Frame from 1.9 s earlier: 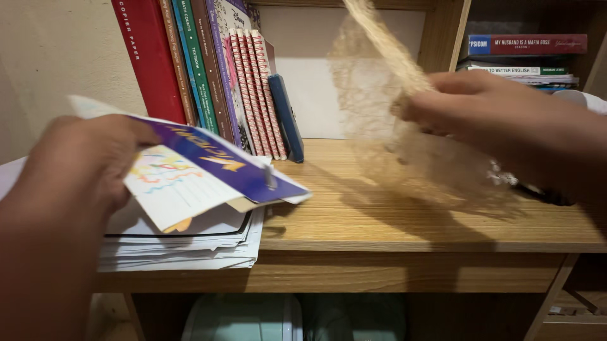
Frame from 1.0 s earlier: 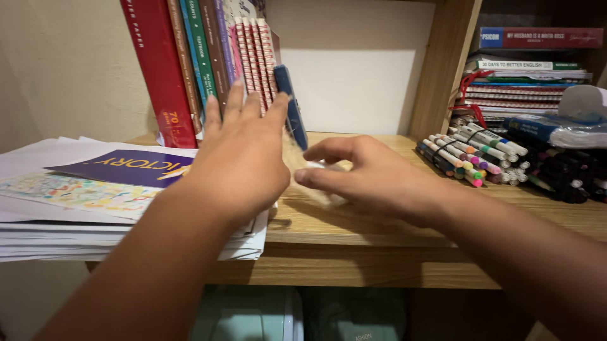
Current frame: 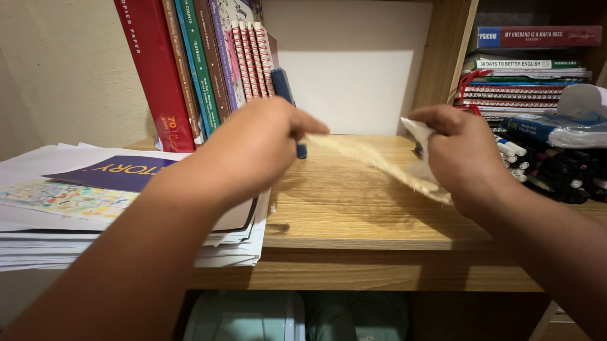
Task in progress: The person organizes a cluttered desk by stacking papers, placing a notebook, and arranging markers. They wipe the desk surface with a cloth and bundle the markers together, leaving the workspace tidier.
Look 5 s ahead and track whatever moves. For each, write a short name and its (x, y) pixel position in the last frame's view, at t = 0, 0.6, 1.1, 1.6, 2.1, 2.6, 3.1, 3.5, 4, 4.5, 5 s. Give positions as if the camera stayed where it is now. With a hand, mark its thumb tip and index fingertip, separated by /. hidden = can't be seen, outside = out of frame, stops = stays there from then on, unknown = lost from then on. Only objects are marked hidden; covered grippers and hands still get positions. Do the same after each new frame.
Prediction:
straw fiber mesh sheet: (365, 166) (216, 161) (251, 177) (142, 189) stops
white wiping tissue: (422, 147) (372, 191) (370, 190) (369, 183) (388, 169) (406, 157) (423, 144) (400, 140) (374, 137) (399, 165) (399, 165)
bundle of mostly white markers with colored ends: (453, 158) (453, 158) (453, 158) (453, 158) (453, 158) (453, 158) (453, 158) (442, 141) (426, 148) (420, 154) (382, 128)
left hand: (291, 145)/(322, 129) (133, 160)/(166, 158) (273, 189)/(242, 151) (263, 179)/(265, 176) (330, 183)/(337, 183) (402, 168)/(410, 170) (392, 166)/(393, 172) (427, 165)/(427, 171) (406, 159)/(403, 174) (396, 110)/(394, 134) (387, 82)/(387, 98)
right hand: (428, 144)/(408, 123) (366, 186)/(369, 179) (367, 185)/(366, 176) (360, 183)/(365, 177) (371, 183)/(357, 166) (376, 173)/(385, 124) (406, 157)/(399, 119) (439, 145)/(450, 141) (435, 166)/(431, 136) (418, 139)/(412, 130) (395, 118)/(386, 102)

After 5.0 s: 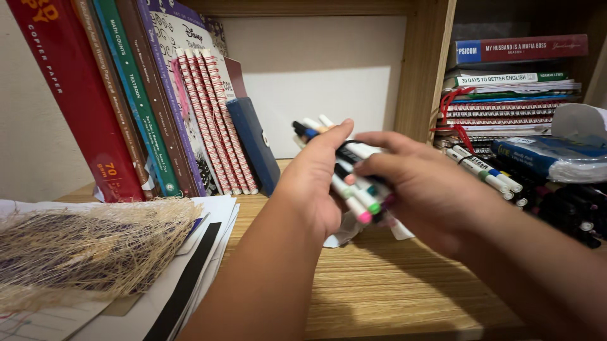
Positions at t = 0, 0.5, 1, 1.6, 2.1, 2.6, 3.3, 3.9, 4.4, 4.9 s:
bundle of mostly white markers with colored ends: (346, 170) (270, 172) (206, 195) (298, 164) (311, 166) (298, 171) (303, 164) (280, 176) (290, 195) (267, 198)
left hand: (345, 119)/(349, 136) (273, 135)/(270, 143) (203, 145)/(201, 152) (335, 179)/(291, 141) (345, 201)/(310, 161) (337, 193)/(296, 171) (333, 185)/(310, 178) (304, 156)/(304, 169) (285, 157)/(281, 158) (252, 151)/(252, 160)
right hand: (355, 166)/(347, 142) (273, 213)/(287, 163) (230, 258)/(247, 208) (356, 112)/(309, 141) (348, 55)/(294, 77) (303, 94)/(294, 78) (287, 171)/(293, 114) (325, 221)/(326, 196) (304, 265)/(316, 241) (347, 248)/(334, 218)

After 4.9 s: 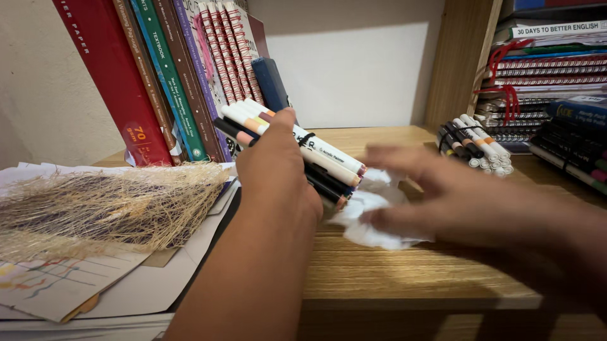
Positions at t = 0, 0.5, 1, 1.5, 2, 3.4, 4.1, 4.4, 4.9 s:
straw fiber mesh sheet: (100, 211) (100, 211) (100, 211) (100, 211) outside (38, 220) stops
white wiping tissue: (377, 213) (389, 197) (384, 193) (423, 165) (423, 165) (371, 170) (363, 175) hidden hidden
bundle of mostly white markers with colored ends: (296, 153) (225, 152) (199, 161) (182, 126) (175, 136) (177, 144) stops
bundle of black and white markers: (473, 145) (473, 145) (473, 145) (473, 145) (473, 145) (428, 151) (240, 105) (153, 167) (157, 183)
left hand: (281, 104)/(280, 117) (202, 101)/(208, 111) (170, 103)/(182, 111) (179, 91)/(194, 101) (159, 89)/(181, 97) (426, 224)/(406, 198) (432, 214)/(383, 167) (424, 236)/(399, 189) (418, 233)/(401, 194)
right hand: (378, 207)/(363, 178) (387, 204)/(387, 187) (393, 200)/(389, 180) (285, 188)/(279, 171) (154, 236)/(164, 231) (431, 183)/(459, 142) (280, 138)/(274, 88) (184, 190)/(184, 141) (210, 175)/(216, 143)

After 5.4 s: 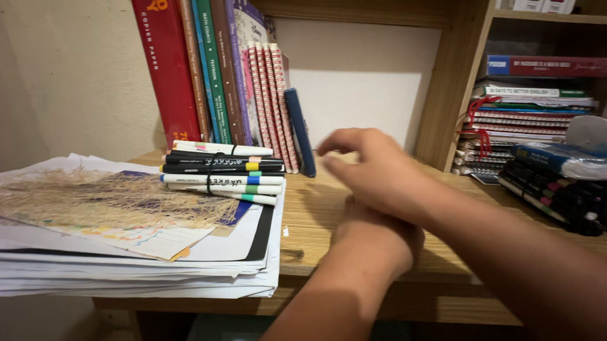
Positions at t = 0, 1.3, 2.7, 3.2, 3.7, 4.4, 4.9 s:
blue and white tissue pack: (564, 159) (550, 152) (481, 191) (532, 194) (529, 195) (475, 202) (506, 195)
left hand: (408, 220)/(396, 196) (383, 207)/(381, 202) (472, 198)/(417, 175) (518, 207)/(463, 180) (494, 208)/(462, 190) (452, 180)/(424, 168) (446, 163)/(432, 164)
right hand: (326, 161)/(318, 153) (545, 166)/(560, 154) unknown

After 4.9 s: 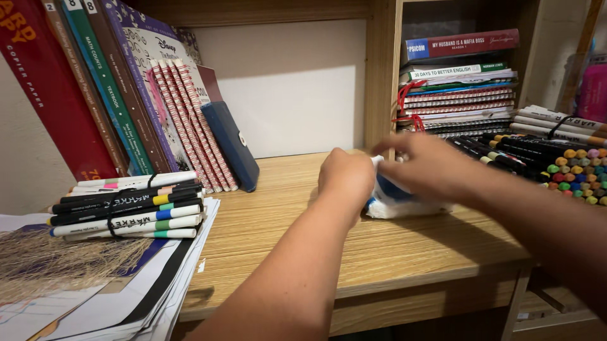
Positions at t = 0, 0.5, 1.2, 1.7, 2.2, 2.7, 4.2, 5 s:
bundle of black markers: (479, 154) (462, 168) (444, 169) (350, 132) (220, 162) (120, 163) (52, 189) (40, 187)
blue and white tissue pack: (400, 192) (403, 185) (367, 190) (325, 201) stops
left hand: (361, 160)/(354, 161) (379, 181)/(354, 168) (341, 176)/(309, 155) (309, 107)/(296, 133) (229, 117)/(197, 151) (119, 95)/(144, 108) (46, 153)/(65, 160) (54, 152)/(34, 165)
right hand: (378, 163)/(378, 154) (440, 176)/(456, 153) (434, 190)/(433, 140) (354, 153)/(356, 100) (257, 181)/(286, 120) (213, 144)/(226, 136) (163, 148)/(147, 177) (162, 153)/(147, 182)

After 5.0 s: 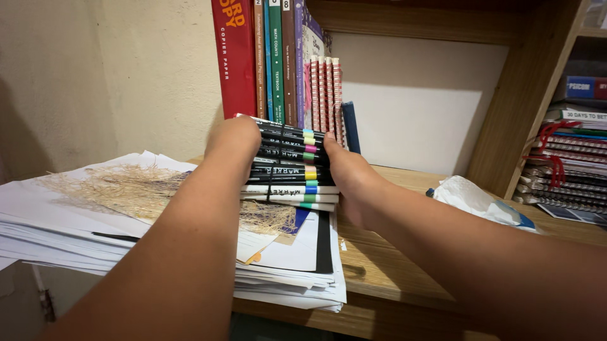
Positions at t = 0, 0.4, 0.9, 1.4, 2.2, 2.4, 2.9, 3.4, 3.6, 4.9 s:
white wiping tissue: hidden hidden hidden (487, 209) (475, 215) (473, 210) (459, 170) (396, 91) (363, 71) (193, 155)
bundle of black markers: (283, 142) (298, 143) stops
blue and white tissue pack: (479, 205) (479, 205) (458, 210) (505, 230) (491, 224) (493, 224) (489, 207) (416, 131) (382, 112) (208, 170)
left hand: (247, 118)/(224, 125) (265, 115)/(220, 93) (392, 142)/(385, 138) (500, 224)/(491, 215) (478, 246)/(460, 230) (493, 256)/(460, 221) (456, 221)/(469, 188) (374, 151)/(400, 122) (335, 132)/(368, 97) (225, 177)/(204, 171)
right hand: (330, 137)/(305, 158) (349, 125)/(327, 146) (438, 192)/(454, 176) (486, 214)/(489, 207) (502, 189)/(490, 207) (524, 181)/(500, 191) (527, 182)/(496, 192) (415, 119)/(407, 109) (380, 96)/(373, 87) (315, 248)/(299, 227)

